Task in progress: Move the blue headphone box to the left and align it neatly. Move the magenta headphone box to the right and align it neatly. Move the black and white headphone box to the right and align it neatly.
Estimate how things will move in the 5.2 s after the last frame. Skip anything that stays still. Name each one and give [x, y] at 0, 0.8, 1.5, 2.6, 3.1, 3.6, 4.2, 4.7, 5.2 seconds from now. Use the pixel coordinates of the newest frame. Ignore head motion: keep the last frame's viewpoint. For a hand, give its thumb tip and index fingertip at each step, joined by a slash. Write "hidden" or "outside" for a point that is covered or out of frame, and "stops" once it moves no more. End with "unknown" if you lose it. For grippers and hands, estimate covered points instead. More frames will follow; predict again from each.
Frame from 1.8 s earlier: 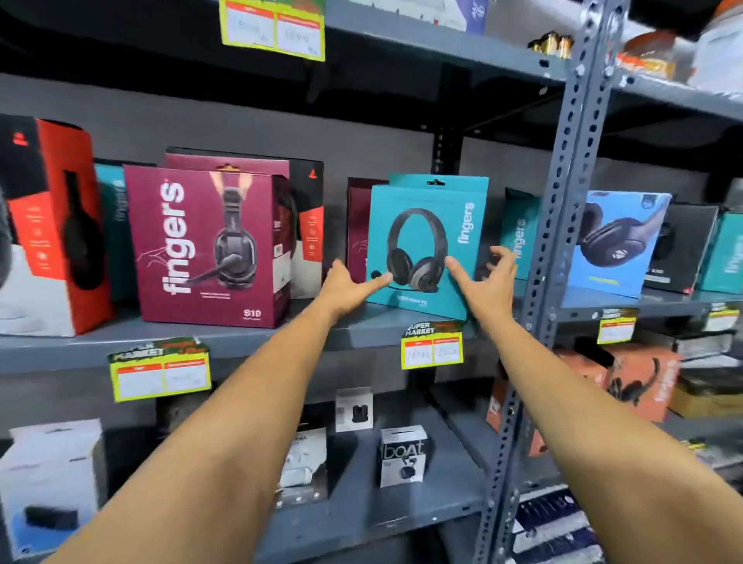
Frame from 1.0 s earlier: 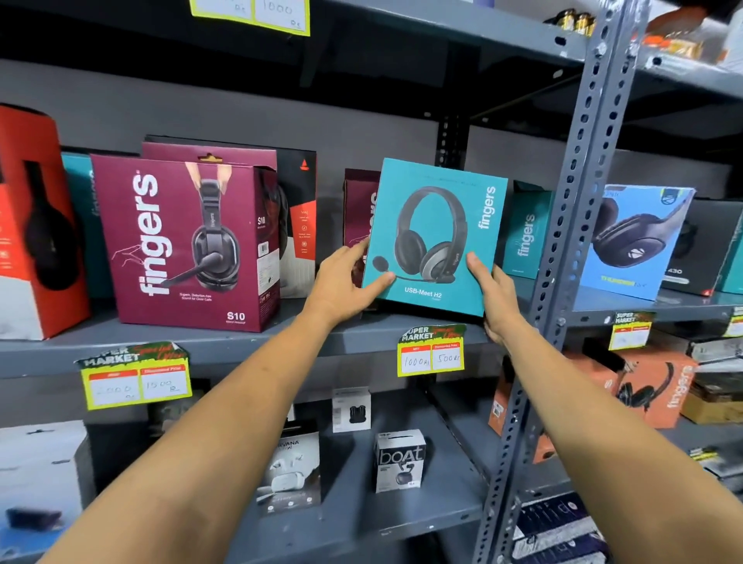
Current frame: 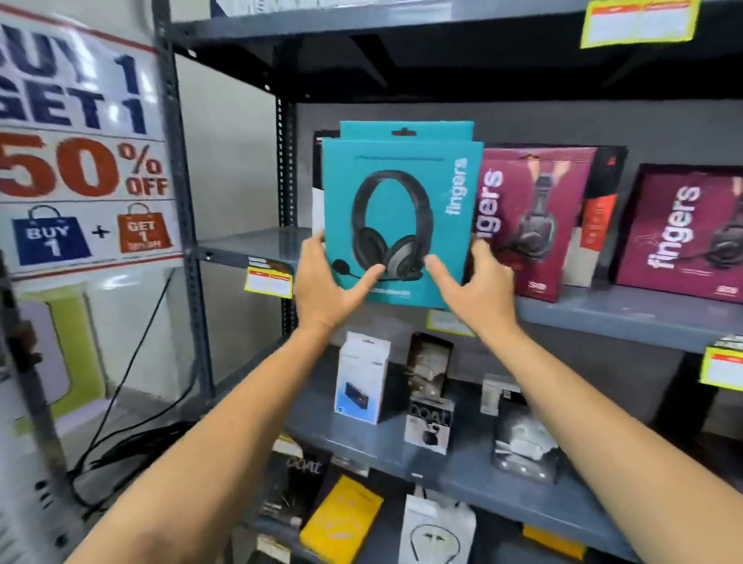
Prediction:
teal Fingers headphone box: [401, 217] [261, 200] stops
magenta Fingers headphone box: [528, 221] [528, 221] [528, 221] [538, 222] [728, 222] [724, 242] outside stops
black and white Rockerz headphone box: [318, 186] [318, 186] [318, 186] [318, 186] [318, 186] [318, 186] [318, 186] [359, 197] [396, 200]
left hand: [379, 263]/[334, 236] [244, 230]/[218, 219] [437, 266]/[428, 250] [499, 255]/[470, 217] [681, 263]/[642, 231] [693, 286]/[657, 260] [510, 294]/[510, 291] [361, 228]/[342, 222] [373, 227]/[365, 216]
right hand: [428, 258]/[450, 243] [274, 234]/[296, 228] [489, 263]/[502, 288] [585, 248]/[601, 226] outside outside [586, 318]/[629, 333] [392, 242]/[420, 223] [454, 239]/[460, 222]

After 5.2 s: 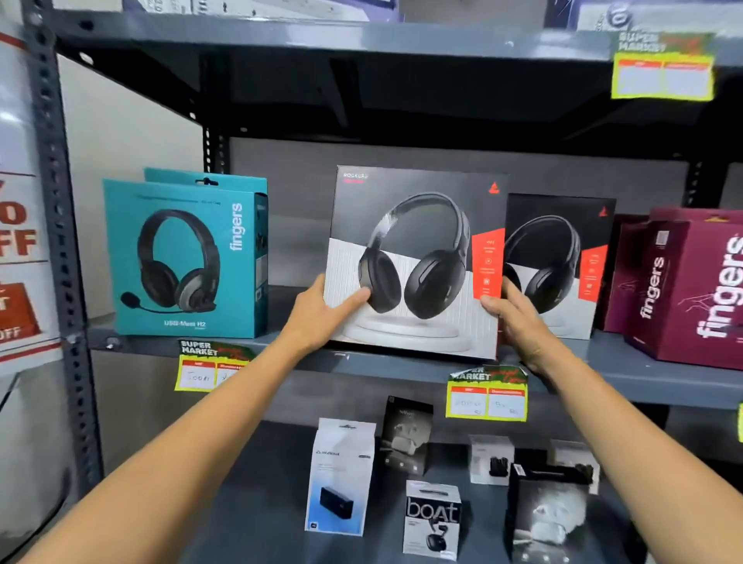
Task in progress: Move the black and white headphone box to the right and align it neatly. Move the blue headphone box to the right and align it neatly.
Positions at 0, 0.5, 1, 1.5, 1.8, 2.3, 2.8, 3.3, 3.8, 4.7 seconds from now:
teal Fingers headphone box: [186, 256] [186, 256] [186, 256] [186, 256] [186, 256] [186, 256] [216, 257] [384, 266] [378, 262] [378, 266]
black and white Rockerz headphone box: [416, 262] [416, 260] [556, 257] [567, 270] stops
left hand: [367, 291]/[347, 274] [373, 289]/[347, 276] [516, 303]/[468, 281] [524, 314]/[477, 285] [468, 294]/[446, 307] [251, 295]/[236, 298] [197, 286]/[153, 279] [358, 297]/[318, 276] [351, 323]/[345, 297] [349, 327]/[333, 304]
right hand: [476, 303]/[470, 280] [479, 301]/[472, 278] [620, 292]/[624, 263] [629, 314]/[646, 300] [580, 343]/[629, 365] [329, 318]/[352, 334] [248, 283]/[268, 280] [400, 286]/[422, 280] [380, 304]/[397, 291] [385, 316]/[407, 310]

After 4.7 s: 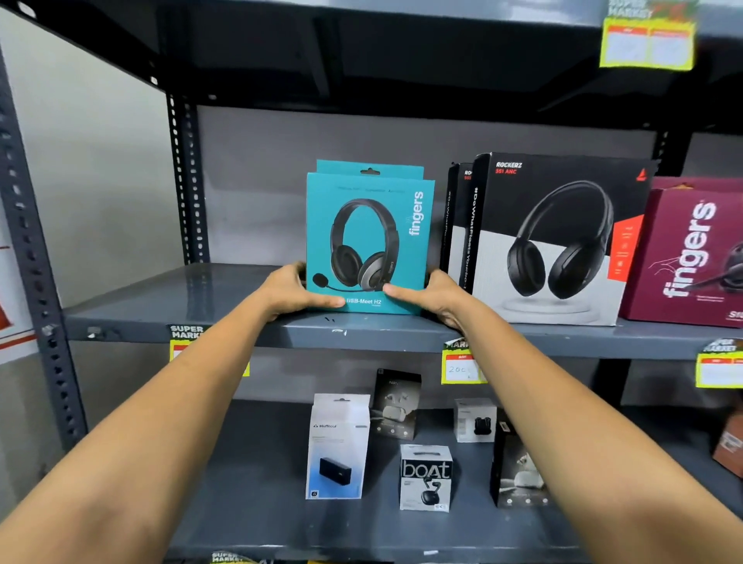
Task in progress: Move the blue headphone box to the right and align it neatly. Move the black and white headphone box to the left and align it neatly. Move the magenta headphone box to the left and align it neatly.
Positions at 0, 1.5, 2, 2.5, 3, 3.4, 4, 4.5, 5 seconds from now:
teal Fingers headphone box: [368, 240] [345, 238] stops
magenta Fingers headphone box: [690, 252] [690, 252] [690, 252] [690, 252] [707, 252] [688, 250] stops
black and white Rockerz headphone box: [557, 240] [539, 236] [541, 235] [530, 235] stops
left hand: [345, 301]/[325, 279] [499, 303]/[461, 277] [502, 296]/[462, 274] [569, 304]/[563, 309] [687, 296]/[636, 268] [673, 302]/[630, 275] [681, 293]/[635, 273] [679, 300]/[627, 277] [680, 318]/[624, 288]
right hand: [381, 289]/[399, 282] [559, 288]/[566, 273] [562, 284]/[565, 270] [695, 308]/[719, 314] [727, 278]/[722, 267] [721, 270]/[692, 261] [723, 269]/[675, 266] [725, 278]/[683, 274] [700, 303]/[684, 290]

